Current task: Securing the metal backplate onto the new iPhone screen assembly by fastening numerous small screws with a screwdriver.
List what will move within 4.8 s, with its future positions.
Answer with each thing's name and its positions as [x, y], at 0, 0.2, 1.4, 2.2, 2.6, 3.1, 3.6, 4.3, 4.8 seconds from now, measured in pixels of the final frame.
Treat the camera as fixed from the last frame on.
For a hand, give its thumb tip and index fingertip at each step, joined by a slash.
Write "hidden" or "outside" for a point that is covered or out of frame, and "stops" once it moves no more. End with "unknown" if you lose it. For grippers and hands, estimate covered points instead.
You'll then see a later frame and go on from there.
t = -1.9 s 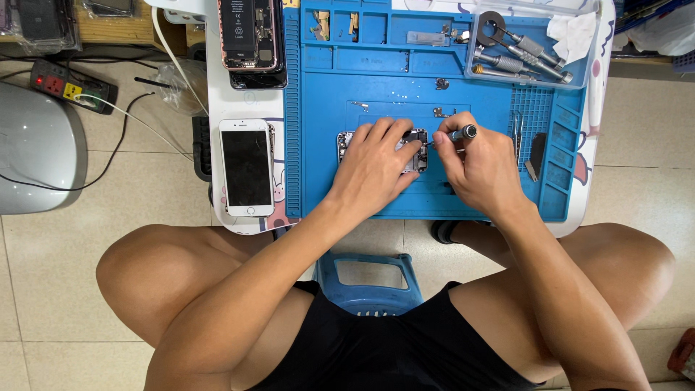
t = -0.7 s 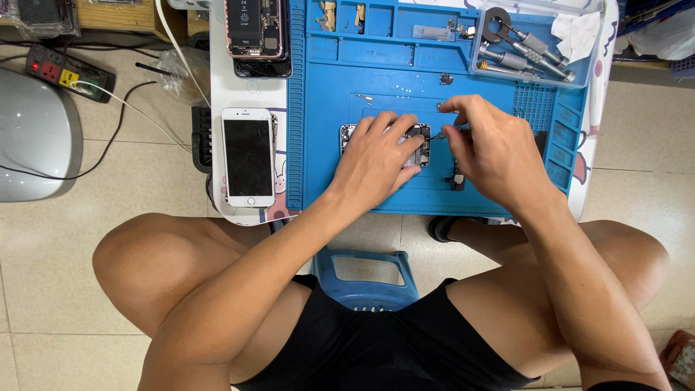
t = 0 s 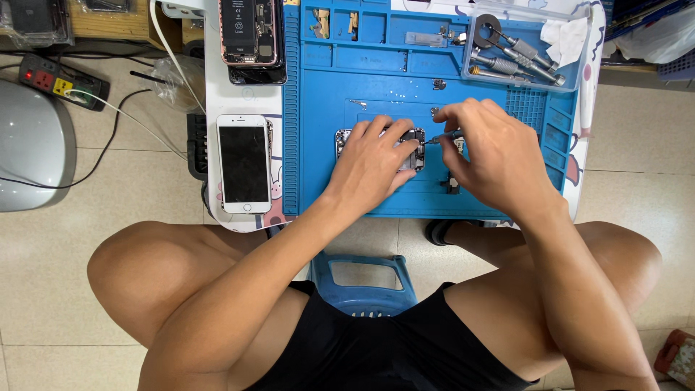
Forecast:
blue precision screwdriver: [448, 136] [447, 138] [457, 142] [471, 138] [489, 138] [495, 141] [467, 217] [456, 210] [457, 210]
left hand: [410, 171]/[413, 146] [410, 171]/[413, 147] [410, 171]/[415, 145] [411, 171]/[416, 145] [427, 148]/[426, 145] [419, 151]/[423, 145] [409, 173]/[410, 165] [415, 185]/[422, 170] [413, 188]/[422, 168]
right hand: [443, 137]/[441, 121] [446, 134]/[448, 119] [442, 148]/[450, 131] [455, 141]/[461, 130] [471, 135]/[487, 127] [482, 135]/[494, 131] [451, 213]/[459, 208] [445, 207]/[450, 202] [448, 207]/[452, 202]

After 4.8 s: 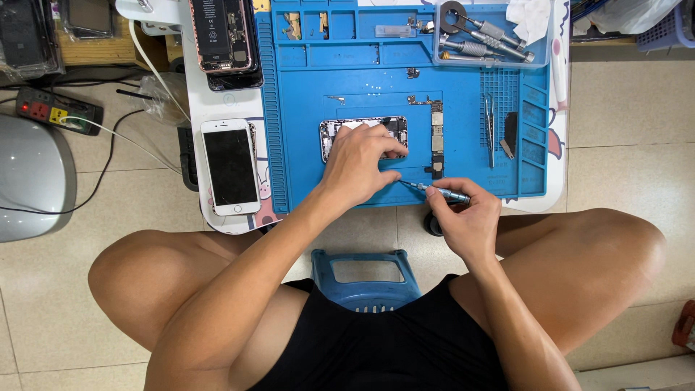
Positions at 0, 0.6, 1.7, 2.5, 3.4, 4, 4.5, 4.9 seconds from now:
blue precision screwdriver: [440, 192] [475, 182] [427, 125] [419, 129] [420, 130] [423, 129] [433, 125] [510, 32]
left hand: [396, 175]/[402, 155] [397, 175]/[402, 156] [396, 159]/[401, 133] [392, 160]/[394, 135] [393, 158]/[395, 136] [392, 159]/[395, 136] [394, 159]/[397, 138] [398, 162]/[401, 137]
right hand: [431, 190]/[435, 185] [467, 178]/[474, 170] [417, 123]/[420, 123] [415, 125]/[409, 115] [419, 138]/[416, 129] [413, 130]/[417, 121] [430, 128]/[431, 115] [508, 36]/[508, 25]

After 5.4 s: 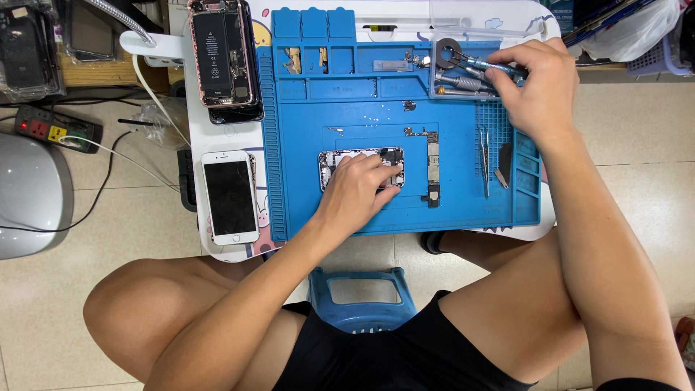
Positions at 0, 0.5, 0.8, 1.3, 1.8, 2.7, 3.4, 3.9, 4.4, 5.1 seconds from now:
gray precision screwdriver: [482, 67] [482, 67] [495, 48] [523, 63] [431, 162] [420, 164] [405, 171] [407, 173] stops
right hand: [490, 68]/[490, 60] [513, 59]/[510, 53] [502, 55]/[507, 38] [534, 54]/[537, 55] [437, 160]/[444, 154] [421, 162]/[428, 156] [413, 153]/[412, 154] [416, 164]/[409, 152] [417, 163]/[411, 155] [416, 177]/[415, 164]

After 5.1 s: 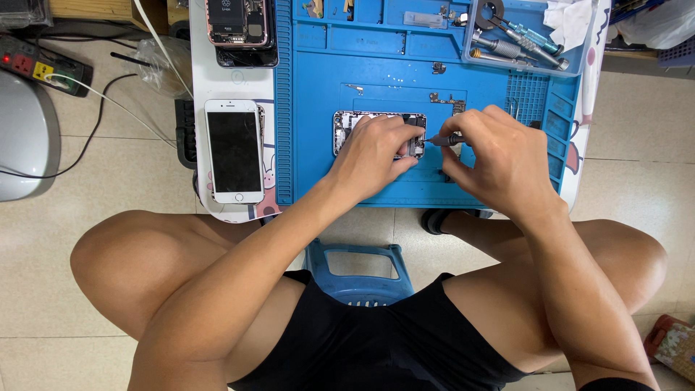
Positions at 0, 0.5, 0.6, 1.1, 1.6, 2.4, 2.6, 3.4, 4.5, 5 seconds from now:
gray precision screwdriver: [448, 139] [460, 136] [463, 139] [441, 162] [468, 141] [458, 136] [458, 136] [448, 137] stops
left hand: [411, 163]/[421, 135] [408, 157]/[422, 135] [402, 157]/[422, 137] [395, 166]/[409, 146] [396, 165]/[411, 145] [397, 159]/[410, 133] stops
right hand: [444, 147]/[445, 132] [456, 140]/[459, 130] [456, 147]/[463, 135] [427, 167]/[436, 156] [458, 145]/[470, 134] [445, 134]/[459, 131] [445, 134]/[457, 130] [435, 134]/[436, 127] [441, 128]/[441, 119] [440, 142]/[441, 126]

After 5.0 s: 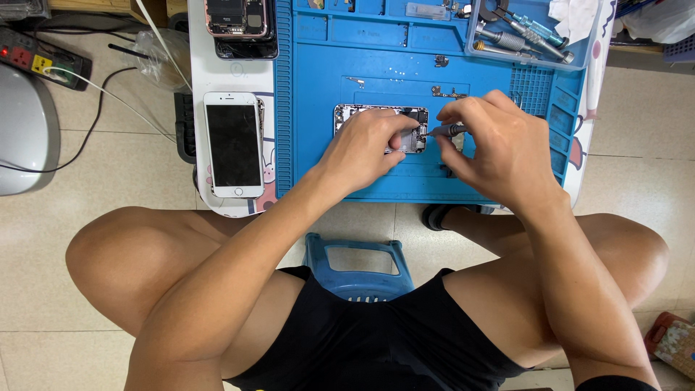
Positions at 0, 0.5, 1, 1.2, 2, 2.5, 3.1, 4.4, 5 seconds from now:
gray precision screwdriver: [453, 129] [455, 129] [458, 122] [457, 123] [449, 121] [449, 121] [452, 123] [549, 15] [543, 16]
right hand: [442, 136]/[443, 120] [445, 135]/[448, 118] [448, 124]/[453, 108] [447, 126]/[451, 109] [445, 113]/[445, 107] [449, 114]/[445, 105] [451, 114]/[446, 103] [564, 21]/[556, 6] [524, 117]/[536, 96]

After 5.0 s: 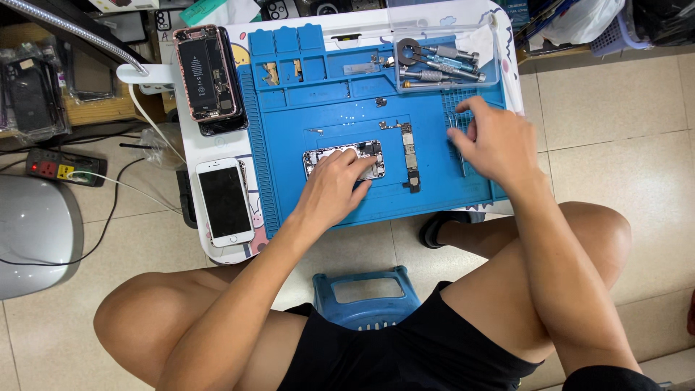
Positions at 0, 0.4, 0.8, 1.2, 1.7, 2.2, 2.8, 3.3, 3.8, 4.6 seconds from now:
metal tweezers: [456, 136] [456, 134] [487, 125] [474, 117] [405, 142] [391, 146] [383, 145] [380, 144] stops
opened iPhone housing: [343, 164] [344, 164] [347, 165] [346, 164] [327, 166] [324, 169] stops
left hand: [367, 181]/[373, 162] [368, 180]/[373, 164] [363, 183]/[362, 151] [362, 184]/[363, 156] [347, 182]/[346, 162] [342, 181]/[344, 165] stops
right hand: [455, 131]/[460, 112] [458, 144]/[447, 141] [476, 113]/[482, 104] [456, 121]/[455, 118] [386, 146]/[384, 144] [377, 149]/[375, 148] [372, 148]/[370, 148] stops

